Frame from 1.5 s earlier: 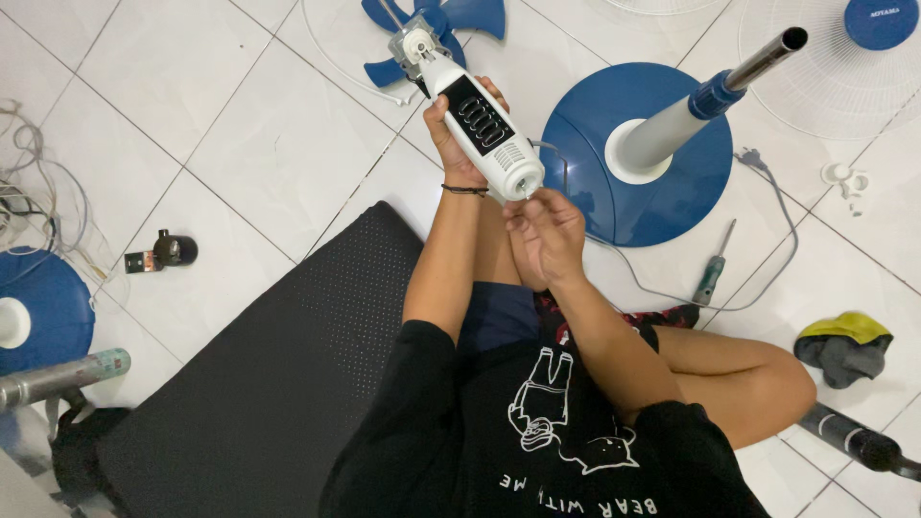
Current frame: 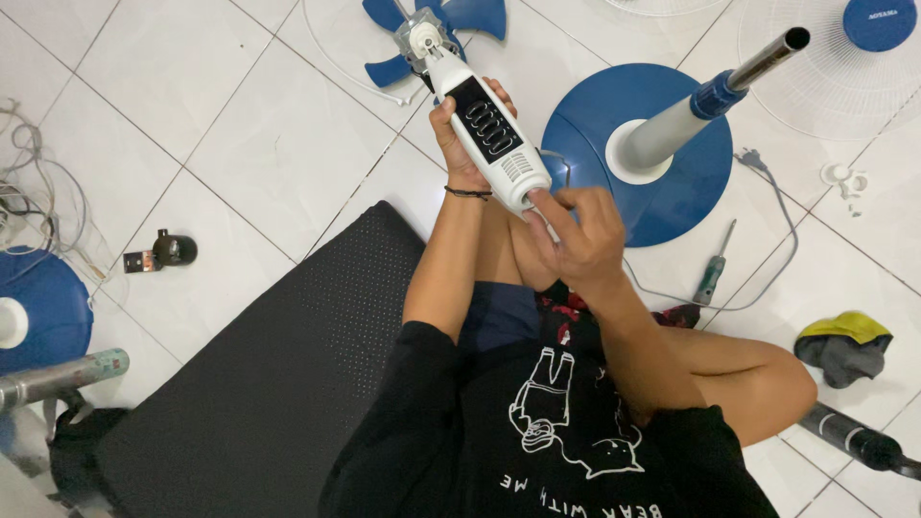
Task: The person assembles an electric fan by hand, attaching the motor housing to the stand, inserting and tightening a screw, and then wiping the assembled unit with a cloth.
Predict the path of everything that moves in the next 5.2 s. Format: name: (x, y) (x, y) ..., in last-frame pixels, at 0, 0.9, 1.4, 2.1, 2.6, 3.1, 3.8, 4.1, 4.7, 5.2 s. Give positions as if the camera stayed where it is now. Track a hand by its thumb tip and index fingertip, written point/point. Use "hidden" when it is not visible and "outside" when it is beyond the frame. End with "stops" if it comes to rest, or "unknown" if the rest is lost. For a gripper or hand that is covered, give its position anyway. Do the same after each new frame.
white fan motor housing with button panel: (479, 115) (478, 119) (478, 121) (471, 121) (472, 121) (472, 122) (472, 119) (476, 121) (496, 140) (505, 171)
small metal screw: hidden (534, 214) (532, 215) hidden hidden (517, 222) hidden hidden hidden (528, 219)
left hand: (448, 100)/(488, 83) (446, 105)/(486, 83) (450, 106)/(487, 86) (439, 106)/(483, 86) (441, 107)/(484, 85) (439, 106)/(482, 86) (438, 107)/(478, 89) (443, 107)/(489, 89) (458, 120)/(504, 108) (465, 192)/(436, 169)
right hand: (532, 214)/(541, 194) (533, 220)/(548, 210) (533, 223)/(542, 213) (545, 234)/(561, 219) (529, 217)/(523, 205) (537, 202)/(514, 212) (528, 207)/(518, 205) (543, 202)/(525, 222) (492, 197)/(541, 141) (482, 203)/(518, 150)

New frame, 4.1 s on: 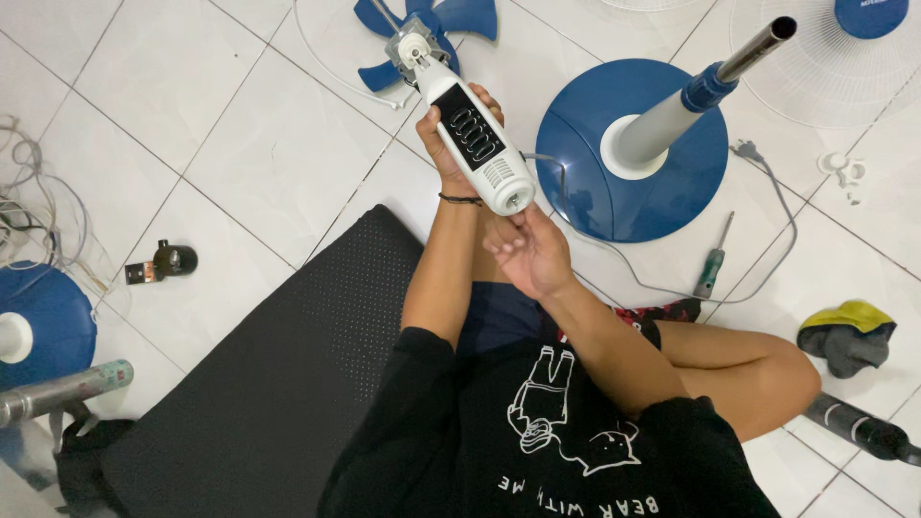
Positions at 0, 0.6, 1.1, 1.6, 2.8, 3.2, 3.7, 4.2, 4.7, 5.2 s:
white fan motor housing with button panel: (465, 122) (485, 141) (494, 172) (493, 203) (529, 197) (528, 189) stops
small metal screw: hidden hidden (520, 219) (533, 259) (574, 252) (567, 237) stops
left hand: (432, 110)/(477, 90) (448, 122)/(493, 108) (456, 195)/(427, 172) (522, 260)/(512, 239) (557, 256)/(556, 239) (552, 242)/(549, 225) stops
right hand: (535, 201)/(518, 222) (483, 199)/(529, 141) (473, 204)/(506, 151) (493, 242)/(511, 199) (577, 257)/(578, 246) (569, 244)/(571, 234) (568, 241)/(571, 234) (569, 228)/(565, 239) (564, 235)/(569, 235) (567, 235)/(572, 228)

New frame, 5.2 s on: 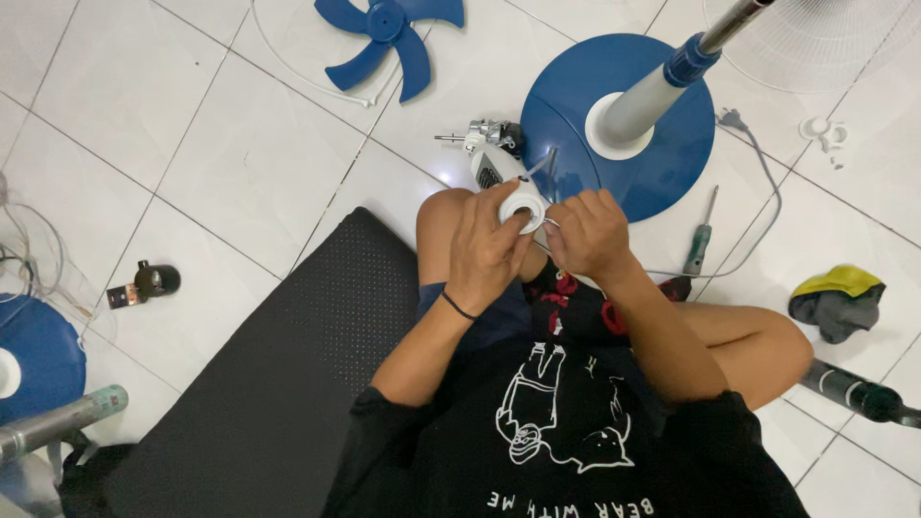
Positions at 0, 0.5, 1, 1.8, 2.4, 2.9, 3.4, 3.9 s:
white fan motor housing with button panel: (501, 171) (498, 172) (498, 170) (497, 168) (498, 168) (505, 173) (499, 192) (521, 135)
left hand: (529, 230)/(527, 213) (522, 231)/(522, 215) (525, 231)/(524, 212) (527, 225)/(524, 210) (526, 229)/(524, 213) (533, 244)/(520, 215) (530, 284)/(503, 262) (539, 180)/(504, 115)
right hand: (548, 221)/(553, 213) (539, 216)/(546, 218) (542, 216)/(546, 216) (552, 216)/(551, 215) (549, 218)/(546, 220) (554, 177)/(509, 197) (510, 202)/(490, 206) (529, 234)/(518, 156)

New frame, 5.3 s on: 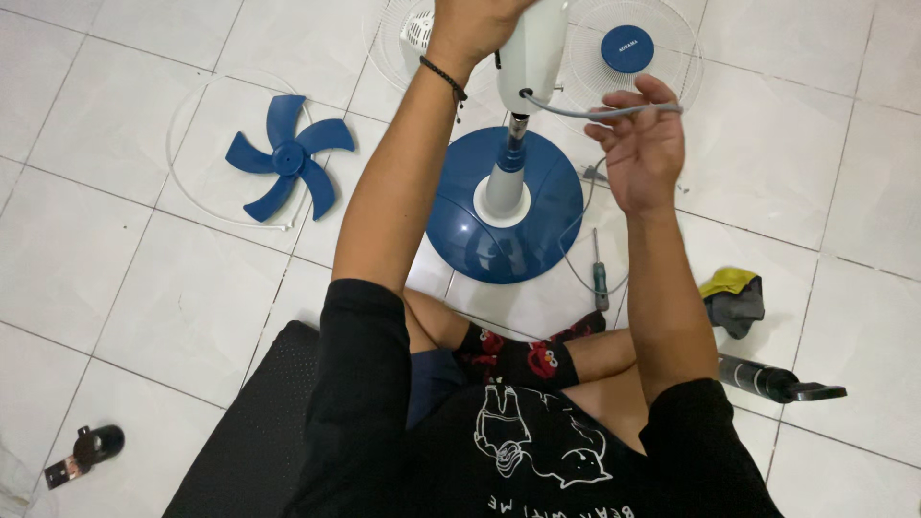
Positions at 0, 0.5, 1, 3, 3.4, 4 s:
white fan motor housing with button panel: hidden (535, 56) (527, 56) (531, 71) stops
small metal screw: hidden (550, 111) (540, 133) (537, 131) hidden hidden
right hand: (654, 112)/(644, 83) (522, 154)/(550, 91) (504, 146)/(509, 126) (503, 139)/(506, 126) (502, 142)/(507, 129) (498, 149)/(525, 124)

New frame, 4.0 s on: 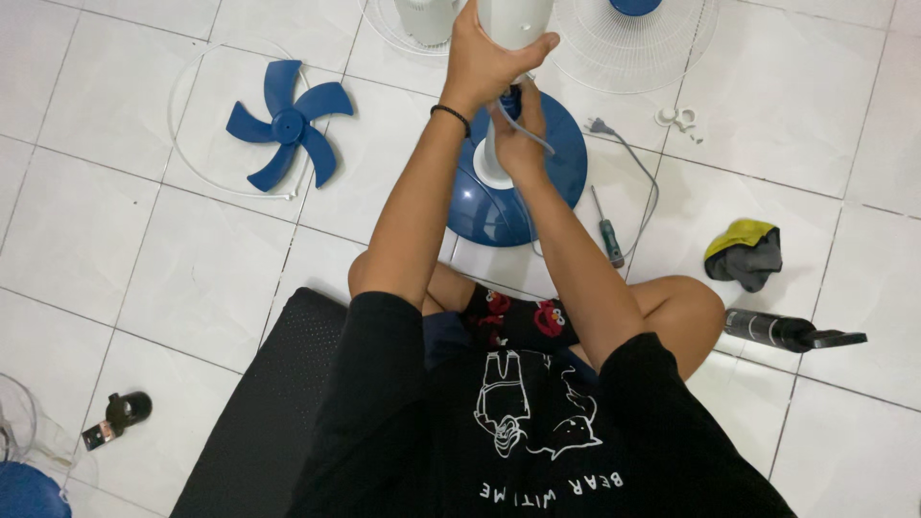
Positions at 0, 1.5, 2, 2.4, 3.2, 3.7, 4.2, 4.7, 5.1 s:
white fan motor housing with button panel: (515, 20) (495, 17) (499, 33) (499, 29) outside outside (504, 32) stops
green-handled screwdriver: (606, 232) (606, 232) (606, 232) (606, 232) (606, 232) (606, 232) (613, 227) (613, 228) (589, 174)
left hand: (553, 41)/(520, 4) (509, 61)/outside (513, 23)/(495, 9) (517, 18)/(495, 11) (548, 6)/outside (550, 25)/outside (528, 66)/(508, 22) (529, 69)/(511, 26) (505, 53)/(496, 2)
right hand: (491, 108)/(519, 78) (479, 116)/(509, 75) (545, 180)/(557, 166) (525, 159)/(532, 145) (485, 68)/(486, 74) (477, 77)/(479, 80) (589, 242)/(608, 231) (611, 246)/(620, 246) (588, 197)/(599, 176)

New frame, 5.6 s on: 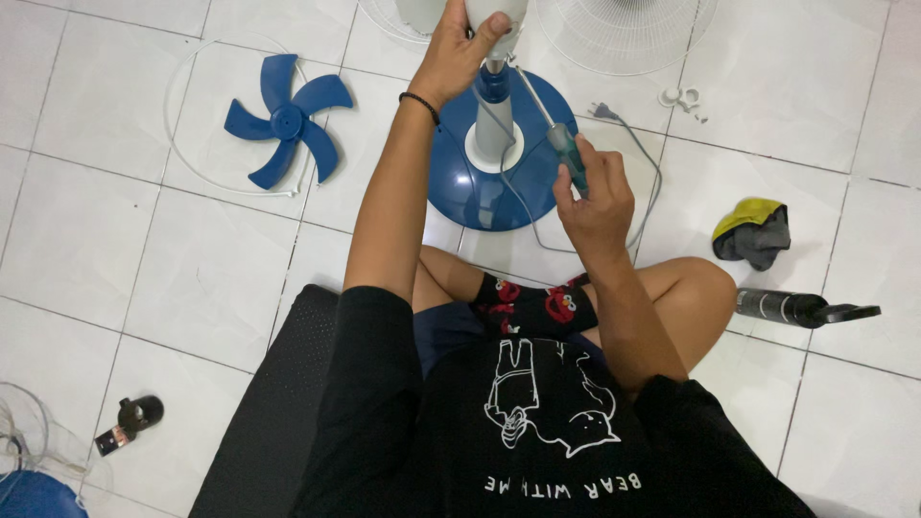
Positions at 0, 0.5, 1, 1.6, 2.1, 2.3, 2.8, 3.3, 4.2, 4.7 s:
white fan motor housing with button panel: (497, 17) (499, 20) (503, 26) (503, 25) (500, 21) (499, 20) (498, 20) (496, 19) (494, 2) outside
green-handled screwdriver: (561, 140) (553, 132) (540, 139) (545, 141) (546, 140) (548, 137) stops
right hand: (564, 166)/(578, 135) (563, 162)/(575, 131) (559, 153)/(546, 167) (571, 145)/(546, 171) (564, 146)/(545, 166) (545, 154)/(557, 156) (549, 152)/(564, 153) (553, 155)/(572, 138) (548, 160)/(565, 123) (553, 142)/(549, 118)

